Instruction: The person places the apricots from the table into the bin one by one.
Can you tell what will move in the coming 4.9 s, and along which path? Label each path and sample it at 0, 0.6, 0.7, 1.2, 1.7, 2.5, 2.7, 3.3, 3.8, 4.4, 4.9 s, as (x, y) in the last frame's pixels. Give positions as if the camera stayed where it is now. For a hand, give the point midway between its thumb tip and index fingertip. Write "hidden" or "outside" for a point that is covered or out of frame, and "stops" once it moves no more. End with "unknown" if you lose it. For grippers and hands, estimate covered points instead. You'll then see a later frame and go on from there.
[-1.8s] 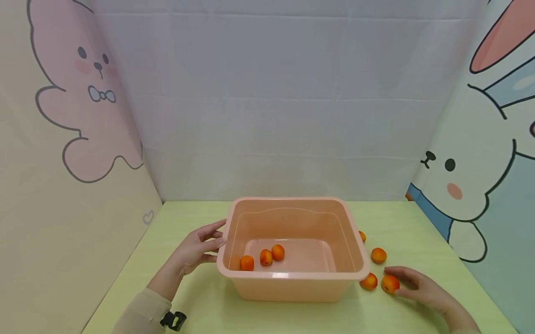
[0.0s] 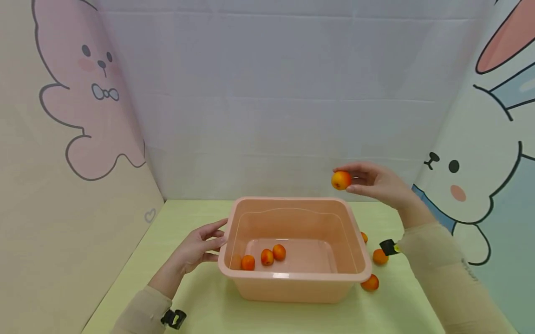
orange-red apricot: (341, 180) (281, 191) (276, 195) (261, 218) (255, 226) (259, 251) stops
right hand: (341, 180) (280, 191) (274, 195) (259, 219) (251, 226) (255, 205) (272, 190) (346, 184) (375, 227) (374, 262) (371, 272)

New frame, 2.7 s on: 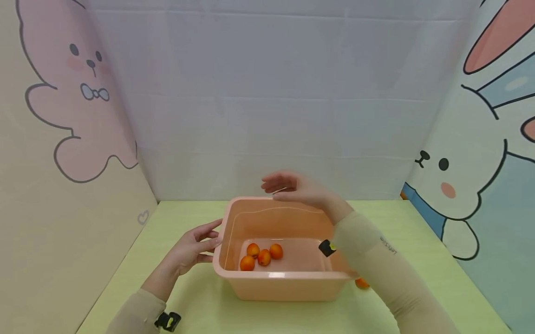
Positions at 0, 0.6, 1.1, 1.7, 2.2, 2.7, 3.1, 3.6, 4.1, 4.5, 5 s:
orange-red apricot: (362, 283) (362, 283) (362, 283) (362, 283) (362, 283) (366, 280) (377, 258) (382, 203) (336, 168) (294, 173) (271, 202)
right hand: (265, 190) (338, 183) (368, 225) (367, 259) (364, 270) (363, 277) (376, 257) (382, 203) (334, 169) (294, 173) (269, 203)

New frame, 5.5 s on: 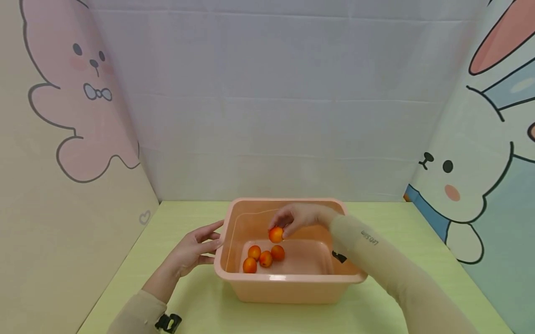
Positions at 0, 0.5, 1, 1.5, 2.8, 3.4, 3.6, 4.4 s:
orange-red apricot: (277, 234) (284, 248) hidden hidden hidden hidden hidden hidden
right hand: (275, 236) (281, 249) (280, 241) (290, 209) (378, 221) (380, 238) (376, 243) (374, 251)

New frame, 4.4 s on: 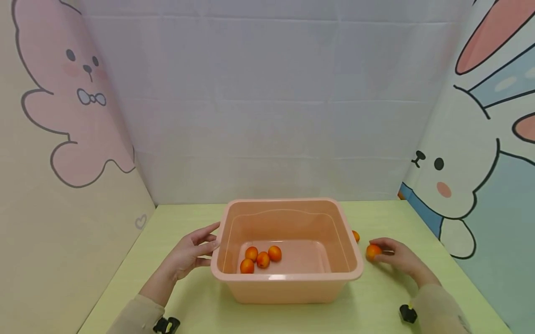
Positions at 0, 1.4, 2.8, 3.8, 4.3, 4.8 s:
orange-red apricot: (374, 252) (320, 191) (264, 227) (266, 242) stops
right hand: (369, 249) (318, 191) (260, 229) (270, 211) (320, 192) (349, 201)

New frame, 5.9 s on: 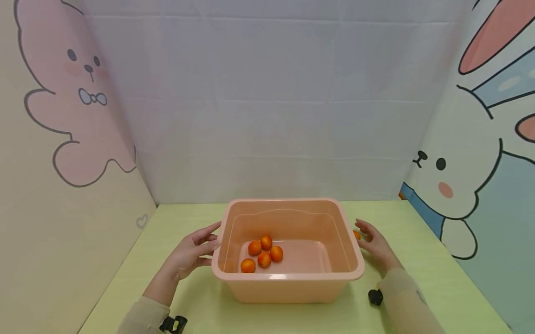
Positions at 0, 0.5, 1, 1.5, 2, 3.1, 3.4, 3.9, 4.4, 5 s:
orange-red apricot: (357, 236) (357, 236) (369, 224) (370, 185) (345, 156) (276, 203) (277, 212) (290, 235) (297, 241) hidden
right hand: (354, 230) (351, 234) (366, 223) (368, 185) (341, 158) (274, 203) (275, 214) (287, 236) (294, 241) (293, 224)

